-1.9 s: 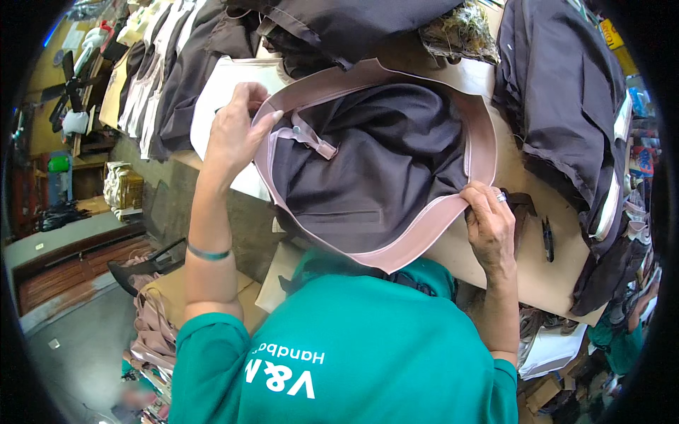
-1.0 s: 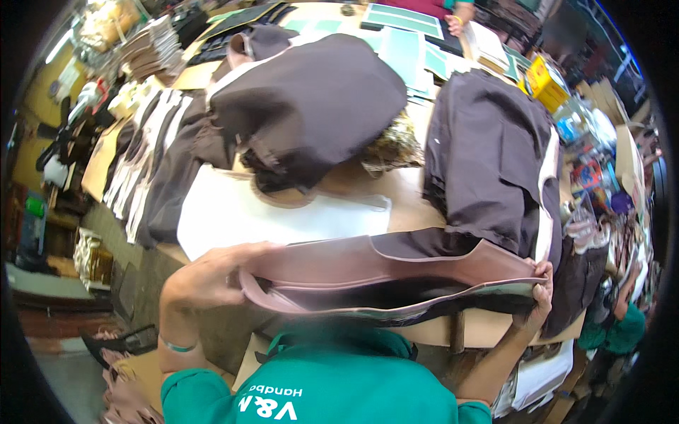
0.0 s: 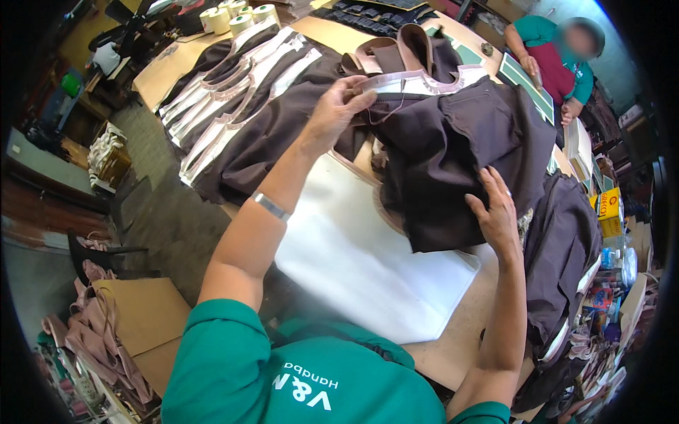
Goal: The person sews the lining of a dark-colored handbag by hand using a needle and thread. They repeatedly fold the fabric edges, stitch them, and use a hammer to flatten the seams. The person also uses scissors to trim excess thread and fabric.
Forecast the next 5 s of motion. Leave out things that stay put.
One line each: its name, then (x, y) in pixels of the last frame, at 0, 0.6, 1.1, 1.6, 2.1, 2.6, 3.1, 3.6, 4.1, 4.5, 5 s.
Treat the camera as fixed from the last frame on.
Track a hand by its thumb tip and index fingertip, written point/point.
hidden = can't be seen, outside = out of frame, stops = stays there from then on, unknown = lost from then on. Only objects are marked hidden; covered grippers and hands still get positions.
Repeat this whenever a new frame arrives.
dark bag lining with pink and white trim: (286, 117) (286, 117) (283, 105) (260, 93) (404, 283) (379, 267) (362, 261) (353, 260) (304, 137) (323, 199) (323, 199)
white inside-out bag shell: (366, 260) (366, 260) (366, 260) (366, 260) (366, 260) (366, 260) (366, 260) (414, 293) (500, 321) (466, 329) (449, 324)
left hand: (371, 93)/(366, 82) (269, 109)/(260, 99) (267, 69)/(266, 67) (191, 37)/(178, 7) (361, 293)/(368, 283) (433, 316)/(442, 309) (410, 311)/(421, 306) (414, 290)/(420, 283) (259, 27)/(243, 14) (463, 302)/(496, 290) (477, 337)/(494, 329)
right hand: (473, 197)/(483, 170) (396, 272)/(397, 261) (395, 271)/(397, 261) (416, 276)/(421, 267) (453, 325)/(448, 306) (433, 329)/(430, 312) (469, 283)/(470, 272) (445, 301)/(450, 289) (527, 343)/(537, 335) (485, 365)/(497, 349) (479, 377)/(485, 362)

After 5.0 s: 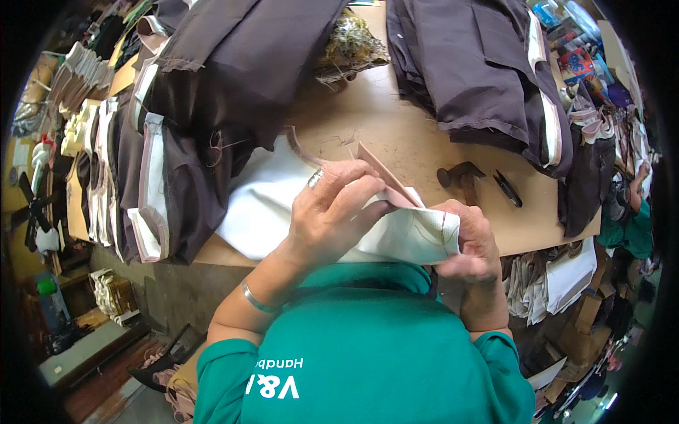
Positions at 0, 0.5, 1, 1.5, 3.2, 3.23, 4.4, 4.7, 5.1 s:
dark bag lining with pink and white trim: (178, 193) (178, 193) (178, 193) (178, 193) (178, 193) (178, 193) (161, 201) (141, 259) (326, 252)
white inside-out bag shell: (329, 212) (334, 220) (336, 218) (226, 240) (328, 208) (316, 203) (345, 183) (354, 173) (315, 157)
left hand: (383, 203)/(380, 182) (369, 284)/(395, 262) (347, 237)/(358, 205) (378, 252)/(381, 232) (349, 248)/(373, 230) (352, 242)/(373, 219) (84, 195)/(78, 181) (48, 288)/(41, 251) (358, 209)/(355, 190)
right hand: (428, 258)/(421, 232) (408, 292)/(382, 230) (402, 240)/(395, 208) (420, 254)/(398, 227) (374, 203)/(372, 193) (382, 203)/(379, 189) (435, 187)/(445, 160) (345, 228)/(344, 184) (451, 174)/(449, 165)

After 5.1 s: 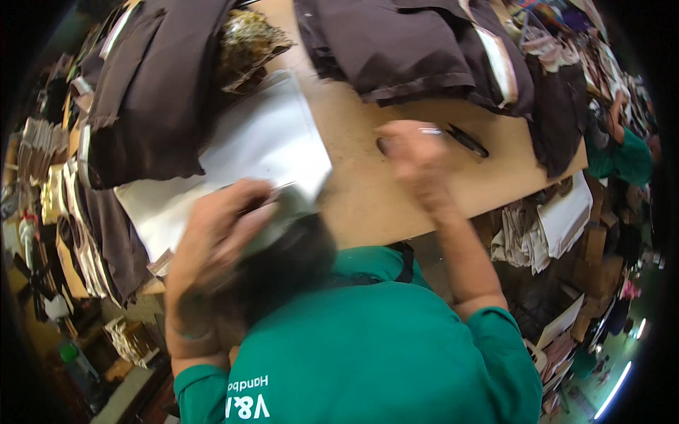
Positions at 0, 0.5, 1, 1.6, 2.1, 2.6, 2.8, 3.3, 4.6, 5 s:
dark bag lining with pink and white trim: (265, 260) (302, 247) (306, 245) (317, 249) (323, 254) (326, 257) (327, 258) (329, 258) (304, 238) (259, 232)
black thread snips: (468, 141) (458, 164) (376, 201) (376, 200) (380, 198) (387, 195) (390, 200) (387, 202) (415, 216) (401, 239)
left hand: (272, 213)/(270, 192) (337, 178)/(338, 179) (335, 174)/(332, 180) (348, 178)/(341, 183) (358, 184)/(350, 190) (367, 195)/(365, 197) (366, 196)/(365, 196) (366, 192)/(365, 197) (299, 182)/(287, 174) (195, 171)/(192, 161)
right hand: (392, 142)/(387, 133) (451, 160)/(446, 152) (376, 168)/(354, 192) (378, 174)/(358, 193) (383, 171)/(363, 191) (392, 174)/(376, 198) (390, 178)/(378, 202) (384, 186)/(382, 209) (410, 219)/(406, 198) (412, 228)/(398, 221)

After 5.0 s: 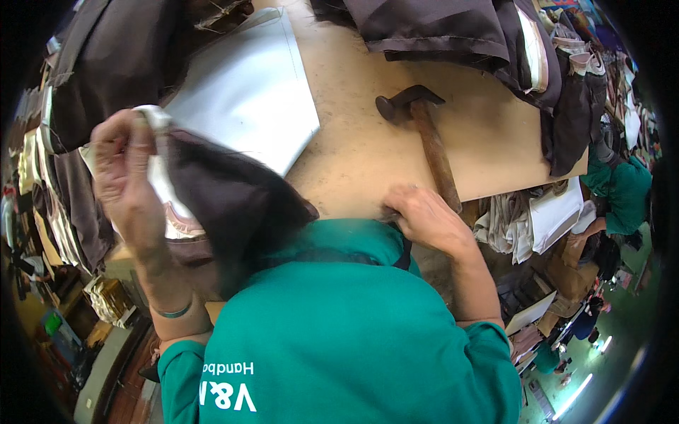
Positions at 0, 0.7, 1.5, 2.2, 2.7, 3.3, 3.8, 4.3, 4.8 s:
dark bag lining with pink and white trim: (223, 201) (211, 239) (202, 232) (215, 225) (210, 238) (212, 236) (212, 239) (214, 238) (225, 241)
black thread snips: (390, 214) (391, 148) stops
left hand: (144, 129)/(142, 117) (253, 227)/(225, 195) (269, 249)/(256, 223) (266, 232)/(268, 223) (241, 255)/(243, 251) (253, 250)/(255, 255) (232, 213)/(243, 248) (259, 239)/(270, 251) (280, 265)/(274, 263)
right hand: (403, 203)/(388, 193) (284, 243)/(274, 223) (272, 249)/(277, 223) (278, 221)/(265, 185) (254, 214)/(234, 202) (257, 248)/(237, 208) (255, 215)/(226, 190) (258, 213)/(234, 191) (265, 216)/(242, 193)

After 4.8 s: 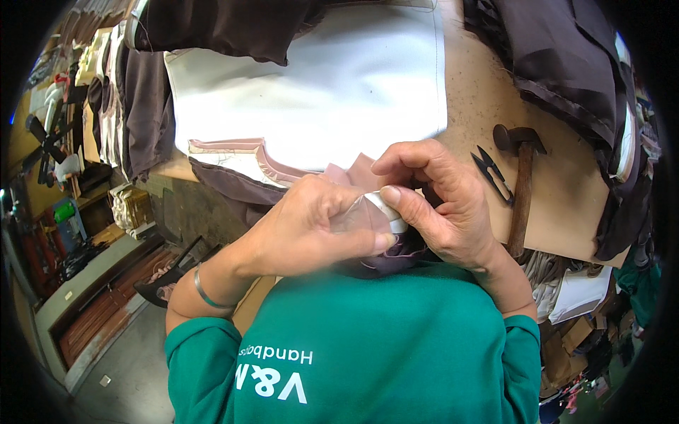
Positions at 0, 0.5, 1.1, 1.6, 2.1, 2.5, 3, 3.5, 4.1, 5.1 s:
dark bag lining with pink and white trim: (334, 201) (334, 207) (328, 210) (325, 211) (326, 210) (326, 211) (327, 209) (326, 214) (330, 210) (335, 217)
left hand: (378, 245)/(371, 241) (366, 261)/(321, 239) (359, 258)/(330, 238) (324, 213)/(322, 227) (351, 222)/(343, 210) (342, 231)/(336, 213) (318, 231)/(323, 223) (333, 226)/(336, 222) (344, 237)/(344, 235) (349, 256)/(346, 260)
right hand: (390, 193)/(379, 163) (387, 208)/(381, 184) (376, 208)/(370, 196) (379, 202)/(374, 195) (381, 199)/(378, 189) (373, 220)/(366, 200) (382, 232)/(358, 212) (375, 246)/(360, 235) (387, 219)/(386, 210) (388, 208)/(377, 210)

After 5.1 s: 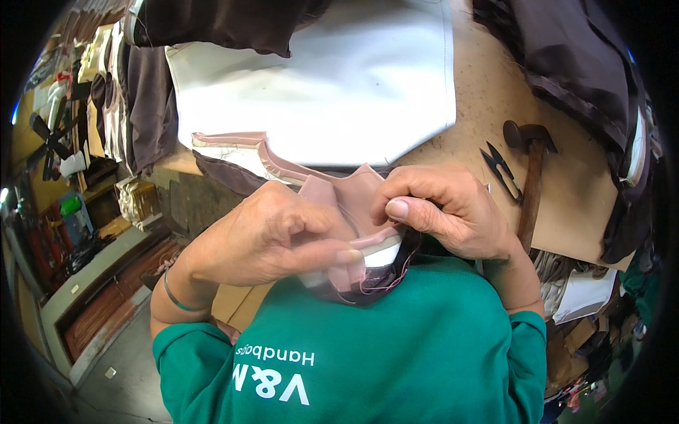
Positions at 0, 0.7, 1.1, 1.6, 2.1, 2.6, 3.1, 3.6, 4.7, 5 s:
left hand: (352, 257)/(348, 260) (363, 244)/(350, 260) (360, 236)/(346, 249) (358, 234)/(342, 239) (360, 227)/(344, 225) (354, 222)/(341, 223) (350, 231)/(360, 225) (349, 235)/(360, 229) (349, 221)/(347, 241) (347, 237)/(347, 245)
right hand: (392, 208)/(382, 209) (394, 221)/(397, 209) (395, 226)/(403, 215) (395, 219)/(392, 210) (391, 220)/(395, 203) (398, 207)/(398, 197) (394, 198)/(384, 203) (383, 221)/(389, 218) (391, 233)/(401, 227) (393, 234)/(402, 225)

